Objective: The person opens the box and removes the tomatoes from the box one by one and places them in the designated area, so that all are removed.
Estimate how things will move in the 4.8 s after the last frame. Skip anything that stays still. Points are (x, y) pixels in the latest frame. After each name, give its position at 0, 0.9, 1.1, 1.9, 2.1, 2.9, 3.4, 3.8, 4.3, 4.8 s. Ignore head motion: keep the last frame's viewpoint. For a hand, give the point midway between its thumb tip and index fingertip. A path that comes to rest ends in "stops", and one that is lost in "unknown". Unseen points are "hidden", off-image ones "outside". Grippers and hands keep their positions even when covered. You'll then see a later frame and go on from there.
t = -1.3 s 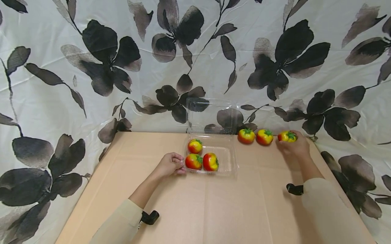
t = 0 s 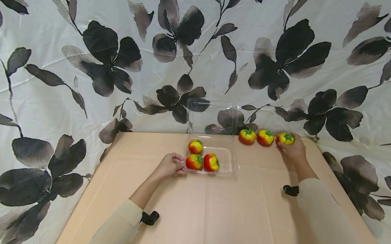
right hand: (288, 138) (288, 139) (288, 139) (288, 139) (289, 139) (291, 137) (290, 135) (283, 136) (270, 142) (255, 149)

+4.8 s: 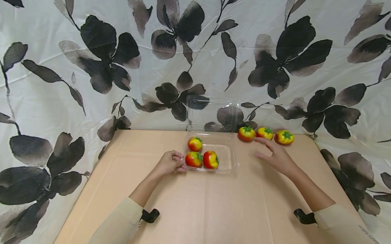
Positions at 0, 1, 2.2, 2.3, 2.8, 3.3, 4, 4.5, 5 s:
right hand: (255, 147) (218, 153) (204, 159) (204, 159) (204, 160) (205, 160) (206, 160) (207, 158) (207, 157)

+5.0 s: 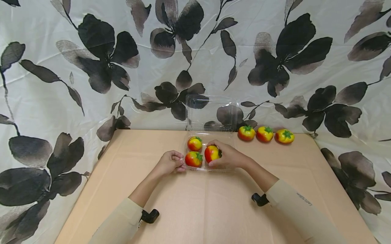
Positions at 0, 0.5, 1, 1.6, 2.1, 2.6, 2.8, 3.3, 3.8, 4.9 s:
red and yellow tomato: (213, 154) (218, 153) (229, 153) (243, 150) (250, 151) stops
right hand: (207, 157) (211, 154) (221, 155) (236, 150) (244, 153) stops

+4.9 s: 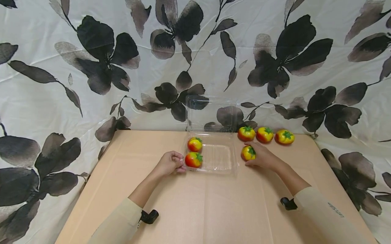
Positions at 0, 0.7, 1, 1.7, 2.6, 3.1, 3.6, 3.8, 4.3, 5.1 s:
right hand: (244, 154) (244, 153) (245, 153) (250, 150) (229, 149) (211, 156) (199, 159) (196, 159) (191, 161) (187, 160)

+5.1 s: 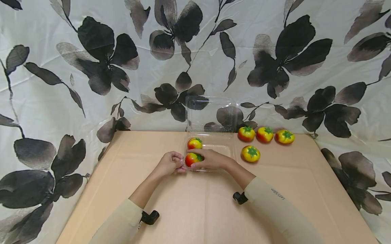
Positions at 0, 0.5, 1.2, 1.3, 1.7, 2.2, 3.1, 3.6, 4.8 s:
red and yellow tomato: (194, 160) (193, 160) (193, 160) (194, 160) (194, 160) (197, 159) (203, 158) (211, 155) (234, 155)
right hand: (187, 160) (187, 161) (187, 161) (187, 160) (188, 159) (190, 159) (197, 158) (204, 156) (228, 156)

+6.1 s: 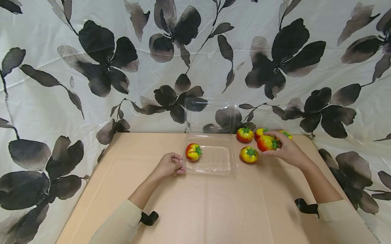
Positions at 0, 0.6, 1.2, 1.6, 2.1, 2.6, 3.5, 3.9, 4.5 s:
red and yellow tomato: (268, 144) (272, 147) (270, 150) stops
right hand: (263, 144) (266, 147) (265, 151) stops

